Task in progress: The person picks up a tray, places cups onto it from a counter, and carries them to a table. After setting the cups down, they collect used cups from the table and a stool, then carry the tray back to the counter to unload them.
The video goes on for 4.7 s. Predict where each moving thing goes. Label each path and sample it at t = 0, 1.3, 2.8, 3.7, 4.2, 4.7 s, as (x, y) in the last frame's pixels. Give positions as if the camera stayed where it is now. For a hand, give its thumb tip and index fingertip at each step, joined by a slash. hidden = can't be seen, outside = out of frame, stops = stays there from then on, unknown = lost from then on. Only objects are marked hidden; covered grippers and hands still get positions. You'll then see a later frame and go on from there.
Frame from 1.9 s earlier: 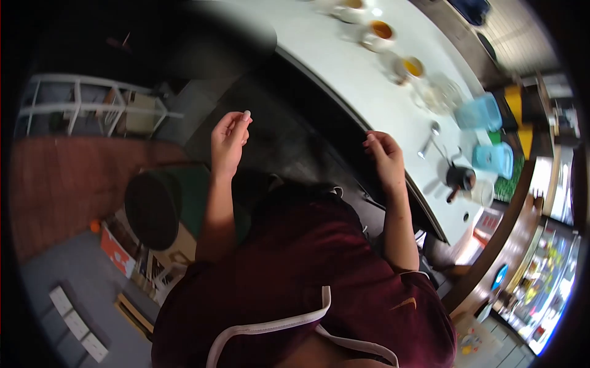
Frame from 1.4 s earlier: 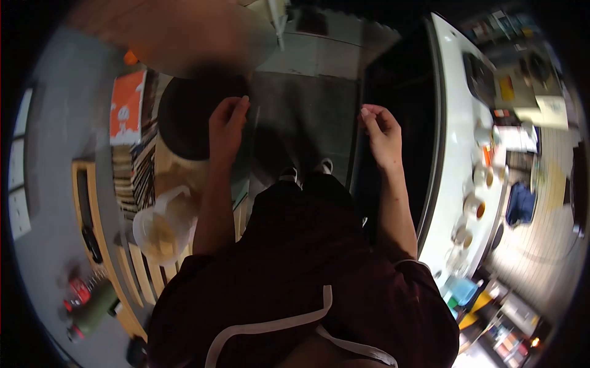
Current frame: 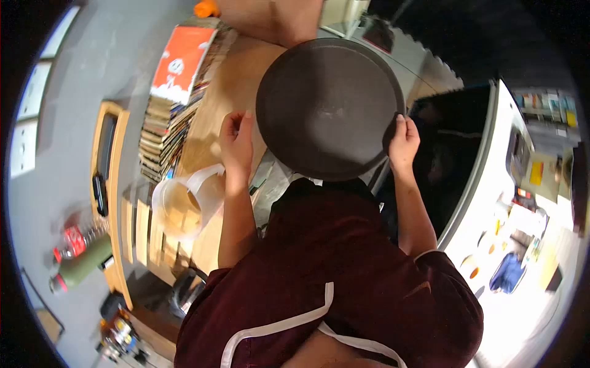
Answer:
round dark serving tray: (330, 109) (457, 238) (462, 233) (461, 241) stops
large white mug with orange interior: (470, 269) (470, 269) (469, 267) (474, 252) (472, 250) (468, 248)
left hand: (248, 111)/(250, 112) (470, 189)/(466, 175) (473, 190)/(472, 185) (474, 199)/(473, 193) (472, 202)/(472, 194) (471, 206)/(472, 195)
right hand: (401, 114)/(393, 119) (438, 273)/(441, 275) (471, 268)/(470, 261) (471, 263)/(467, 259) (469, 260)/(464, 256) (454, 294)/(446, 299)

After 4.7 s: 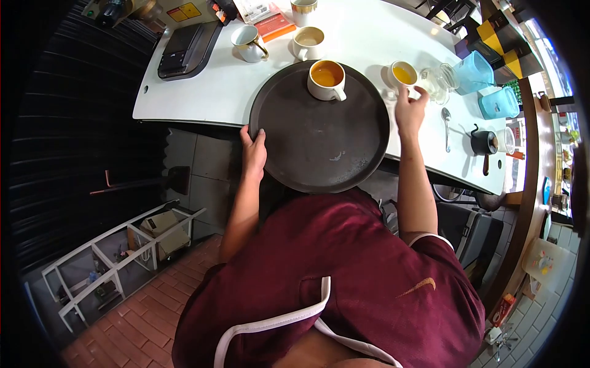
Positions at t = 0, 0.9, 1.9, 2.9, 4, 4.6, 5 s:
round dark serving tray: (319, 127) (319, 127) (318, 127) (319, 127) (309, 142) (191, 203) (146, 210)
large white mug with orange interior: (326, 80) (326, 80) (326, 81) (326, 80) (318, 92) (174, 160) (124, 178)
small white cup with decorated handle: (402, 75) (395, 98) (305, 142) (312, 147) (300, 166) (189, 224) (149, 233)
left hand: (262, 127)/(252, 121) (263, 130)/(252, 121) (258, 126)/(253, 120) (258, 125)/(253, 120) (237, 159)/(237, 152) (145, 225)/(147, 215) (122, 238)/(124, 231)
right hand: (402, 84)/(415, 88) (413, 113)/(401, 120) (324, 150)/(322, 161) (373, 98)/(382, 97) (360, 92)/(369, 94) (217, 147)/(225, 141) (146, 168)/(150, 161)

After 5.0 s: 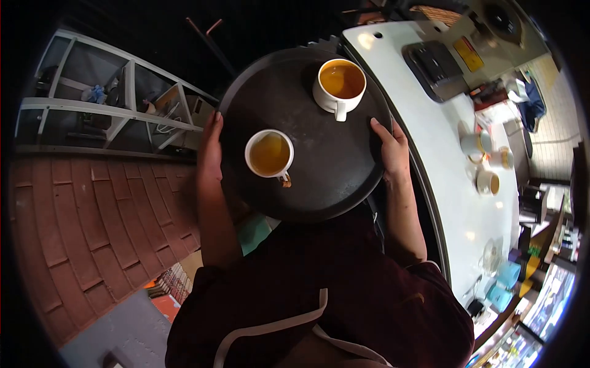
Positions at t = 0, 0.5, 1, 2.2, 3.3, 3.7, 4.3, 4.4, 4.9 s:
round dark serving tray: (304, 135) (283, 43) outside outside outside outside outside outside (464, 3)
large white mug with orange interior: (339, 86) (303, 7) outside outside outside outside (463, 1) (466, 3) (482, 17)
small white cup with decorated handle: (269, 154) (249, 58) (255, 2) outside outside outside outside outside outside
left hand: (216, 112)/(218, 104) (209, 40)/(212, 43) outside outside outside outside outside outside outside/(463, 2)
right hand: (374, 118)/(372, 114) (340, 20)/(338, 21) outside outside outside outside outside/(455, 7) (460, 1)/(459, 9) (478, 15)/(477, 20)

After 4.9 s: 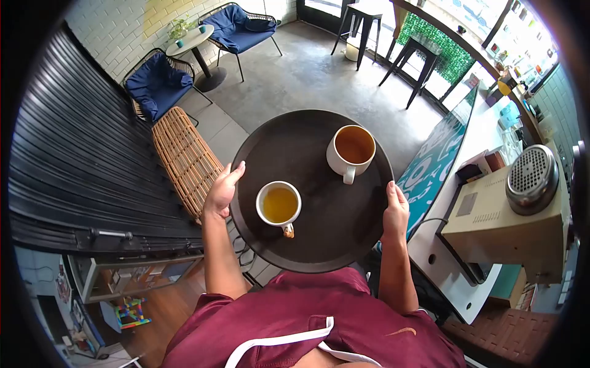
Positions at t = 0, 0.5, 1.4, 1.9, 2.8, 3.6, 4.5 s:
round dark serving tray: (312, 190) (332, 107) (334, 35) (354, 18) (355, 1) outside outside
large white mug with orange interior: (351, 151) (363, 77) (357, 19) (368, 2) outside outside outside
small white cup with decorated handle: (278, 203) (306, 114) (319, 37) (343, 20) (346, 2) outside (342, 0)
left hand: (242, 163)/(232, 161) (277, 86)/(275, 90) (306, 16)/(298, 25) (331, 5)/(330, 11) outside outside outside
right hand: (393, 180)/(384, 177) (396, 100)/(387, 103) (371, 19)/(381, 22) (369, 4)/(365, 10) outside outside outside

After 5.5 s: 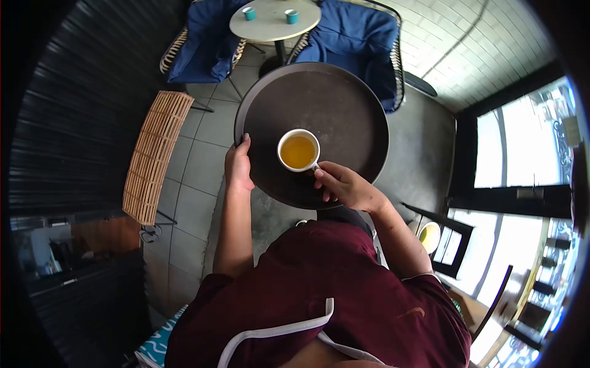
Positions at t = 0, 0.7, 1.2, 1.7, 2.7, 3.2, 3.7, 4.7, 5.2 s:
round dark serving tray: (312, 135) (248, 68) (191, 57) (194, 51) (211, 36) (214, 35) (212, 39) (287, 120) (378, 225)
small white cup with decorated handle: (299, 150) (257, 23) (260, 16) (265, 21) stops
teal cup with white interior: (291, 17) (291, 17) (291, 17) (291, 17) (291, 17) (296, 21) (289, 11) (362, 204) (419, 290)
left hand: (247, 130)/(257, 128) (201, 77)/(208, 79) (164, 58)/(166, 62) (173, 49)/(174, 56) (190, 34)/(191, 41) (195, 33)/(195, 39) (190, 38)/(192, 43) (281, 90)/(284, 92) (384, 192)/(385, 187)
right hand: (317, 170)/(312, 176) (274, 24)/(276, 36) (264, 21)/(260, 26) (265, 25)/(263, 31) (269, 29)/(267, 35) (292, 30)/(309, 29) (286, 20)/(299, 18) (353, 199)/(371, 208) (407, 275)/(416, 282)

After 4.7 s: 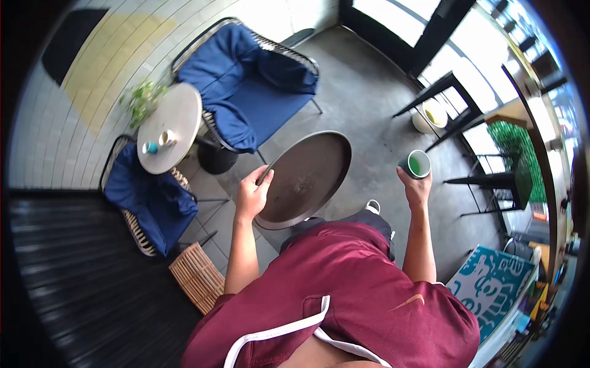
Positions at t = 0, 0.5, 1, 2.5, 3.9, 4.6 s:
round dark serving tray: (302, 179) (430, 160) (435, 115) (408, 159) (237, 216) (161, 230)
teal cup with white interior: (416, 165) (487, 155) (464, 114) (449, 106) (187, 207) (129, 220)
left hand: (272, 169)/(271, 166) (413, 140)/(407, 135) (421, 104)/(417, 101) (392, 188)/(385, 185) (224, 272)/(224, 257) (155, 273)/(156, 262)
right hand: (399, 166)/(413, 156) (468, 157)/(475, 152) (452, 117)/(461, 119) (436, 114)/(440, 102) (213, 210)/(176, 186) (152, 149)/(153, 137)

